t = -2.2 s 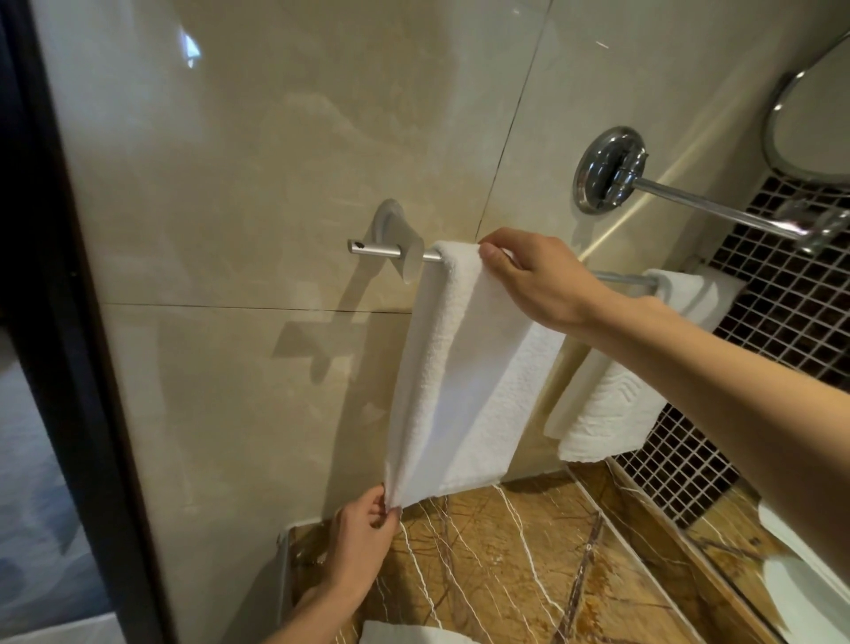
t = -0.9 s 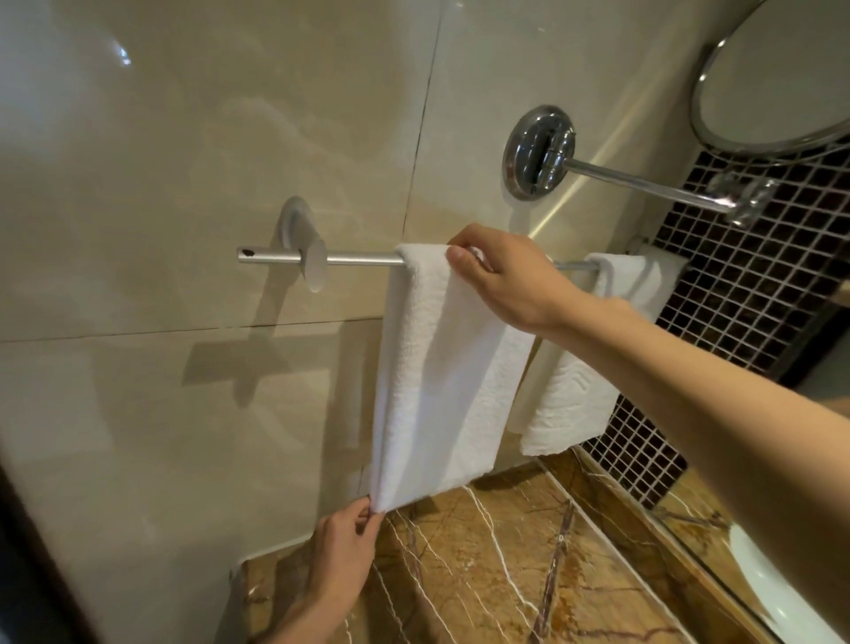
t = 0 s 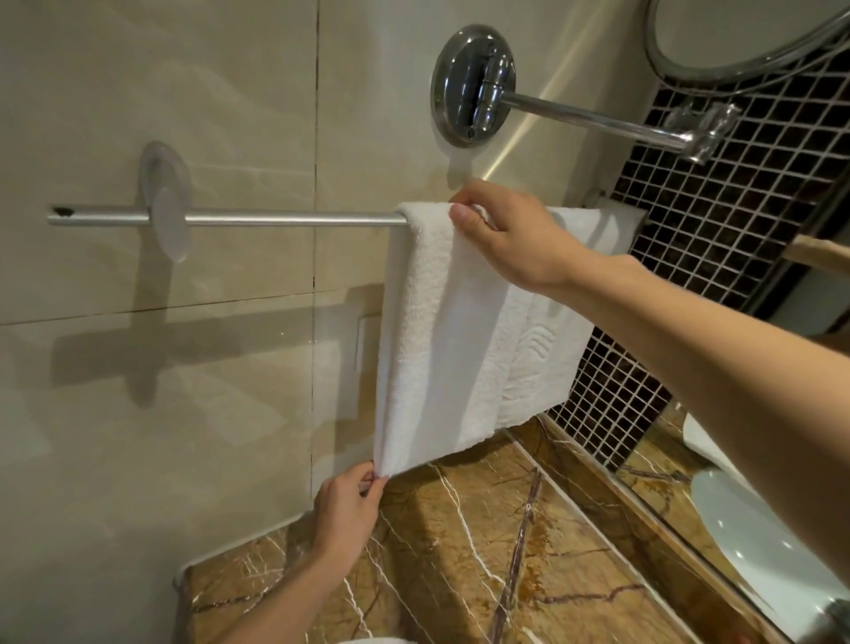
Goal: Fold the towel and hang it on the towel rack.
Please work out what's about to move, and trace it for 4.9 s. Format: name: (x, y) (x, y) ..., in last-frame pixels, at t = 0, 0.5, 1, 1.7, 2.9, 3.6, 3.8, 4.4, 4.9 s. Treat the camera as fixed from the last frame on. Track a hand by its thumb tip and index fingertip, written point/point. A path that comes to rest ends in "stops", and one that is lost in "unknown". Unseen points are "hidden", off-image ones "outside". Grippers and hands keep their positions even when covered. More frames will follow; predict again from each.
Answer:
left hand: (384, 480)/(386, 480) (394, 480)/(394, 482) (388, 472)/(384, 461) (367, 542)/(361, 513) outside outside outside outside unknown
right hand: (454, 204)/(451, 209) (463, 206)/(459, 211) (467, 209)/(457, 204) (484, 492)/(476, 435) outside outside outside outside unknown

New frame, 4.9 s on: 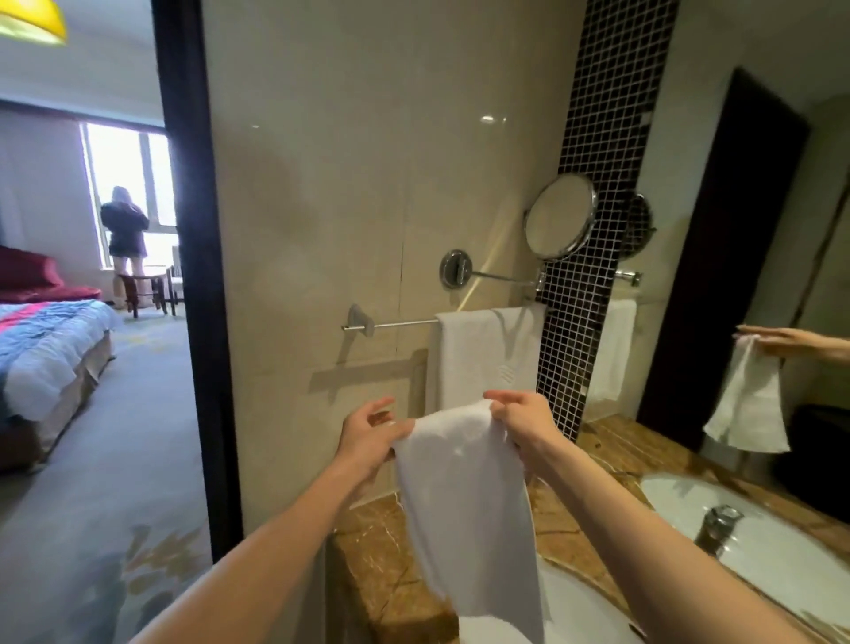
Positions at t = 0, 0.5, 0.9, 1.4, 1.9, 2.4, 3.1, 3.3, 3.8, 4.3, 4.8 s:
white folded towel: (471, 511) (465, 409) (444, 308) (455, 268) (419, 293) (416, 348) (409, 394) (406, 394) (404, 397) (397, 402) (403, 405)
left hand: (412, 424)/(394, 398) (418, 297)/(414, 271) (411, 199)/(410, 180) (394, 152)/(405, 127) (373, 193)/(390, 175) (370, 252)/(381, 238) (382, 304)/(385, 293) (380, 309)/(382, 300) (387, 314)/(385, 305) (397, 317)/(392, 314) (398, 315)/(390, 320)
right hand: (494, 409)/(484, 396) (497, 283)/(490, 269) (487, 198)/(479, 181) (473, 150)/(465, 133) (441, 203)/(436, 190) (440, 259)/(427, 249) (444, 311)/(434, 304) (436, 311)/(429, 306) (444, 316)/(435, 313) (415, 316)/(409, 314) (406, 310)/(415, 325)

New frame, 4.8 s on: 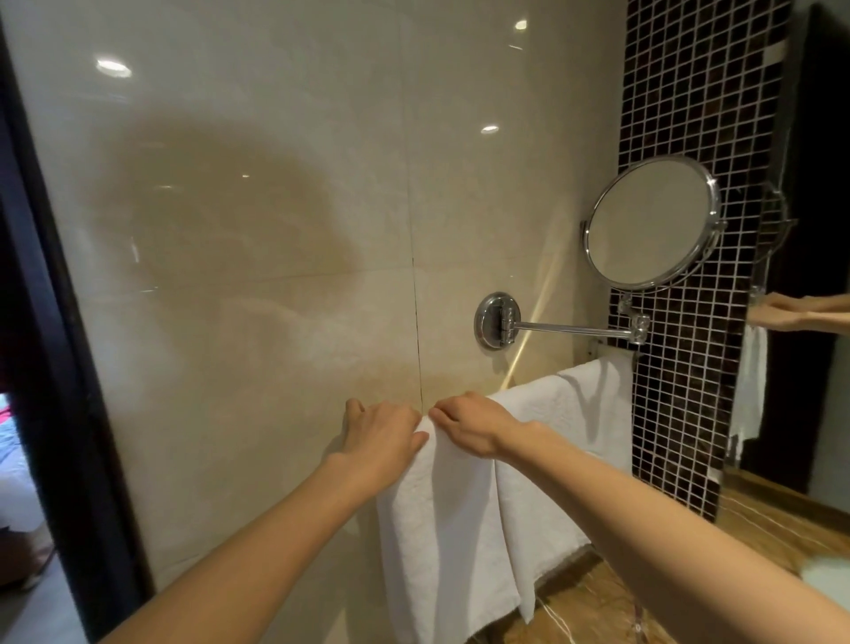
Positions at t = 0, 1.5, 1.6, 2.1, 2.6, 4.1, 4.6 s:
white folded towel: (444, 538) (448, 539) (447, 539) (455, 557) (439, 538) (436, 536) (435, 533)
left hand: (422, 423)/(410, 434) (427, 427)/(416, 428) (428, 430)/(417, 426) (406, 526)/(401, 501) (442, 641)/(404, 598) outside/(414, 642) outside/(408, 637)
right hand: (433, 408)/(450, 431) (440, 427)/(446, 421) (442, 426)/(452, 431) (429, 433)/(433, 445) (422, 425)/(426, 433) (412, 421)/(427, 429) (415, 417)/(422, 424)

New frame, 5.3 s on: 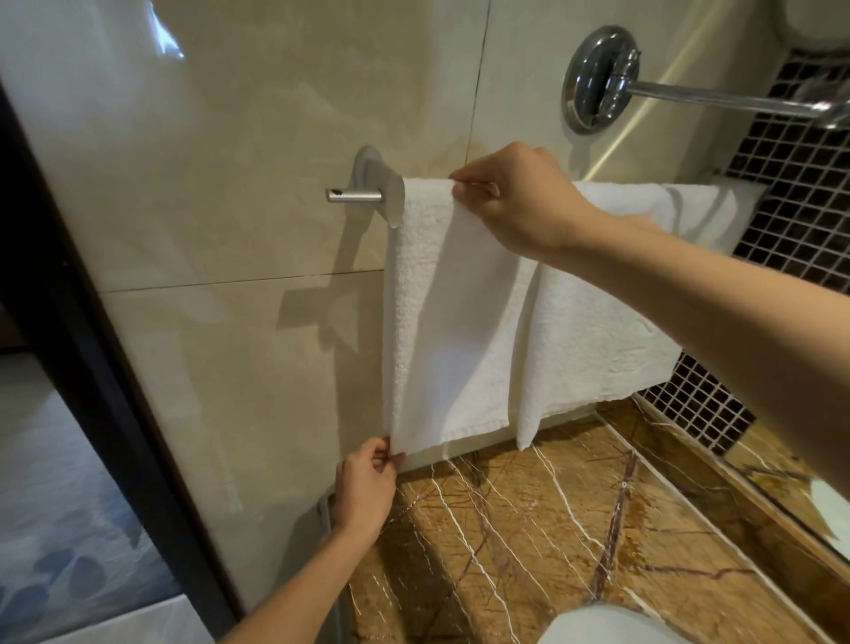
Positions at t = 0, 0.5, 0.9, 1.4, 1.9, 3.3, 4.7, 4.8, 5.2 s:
white folded towel: (574, 323) (574, 323) (574, 323) (574, 323) (603, 309) (598, 304) stops
white folded towel: (454, 319) (453, 314) (459, 312) (464, 340) stops
left hand: (402, 457)/(397, 447) (407, 441)/(403, 438) (413, 437)/(408, 430) (504, 450)/(481, 432) (589, 203)/(563, 188) (567, 225)/(547, 202) (671, 235)/(675, 192) (672, 235)/(668, 202) (670, 235)/(675, 187)
right hand: (462, 173)/(476, 196) (458, 178)/(468, 187) (469, 181)/(464, 189) (599, 226)/(581, 174) (596, 202)/(585, 175) (606, 189)/(599, 189) (727, 230)/(697, 197) stops

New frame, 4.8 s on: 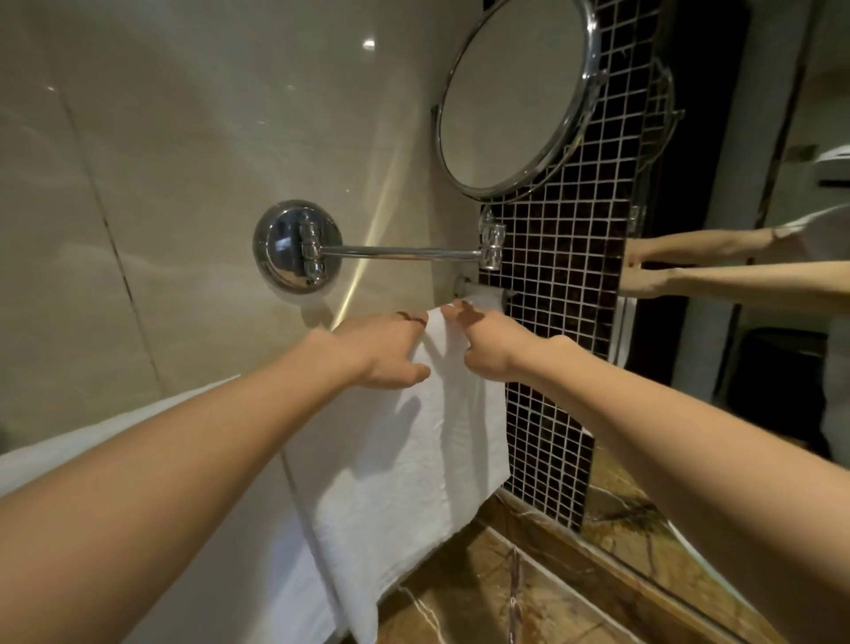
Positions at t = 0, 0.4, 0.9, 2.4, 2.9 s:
white folded towel: (372, 465) (374, 463) (377, 475) (348, 526) (348, 526)
white folded towel: (239, 564) (239, 564) (239, 564) (222, 562) (216, 573)
left hand: (426, 367)/(420, 330) (425, 367)/(421, 315) (328, 368)/(294, 372) (175, 420)/(136, 426) (147, 402)/(166, 399)
right hand: (474, 346)/(448, 318) (470, 346)/(443, 315) (365, 363)/(330, 332) (215, 406)/(215, 423) (164, 423)/(171, 401)

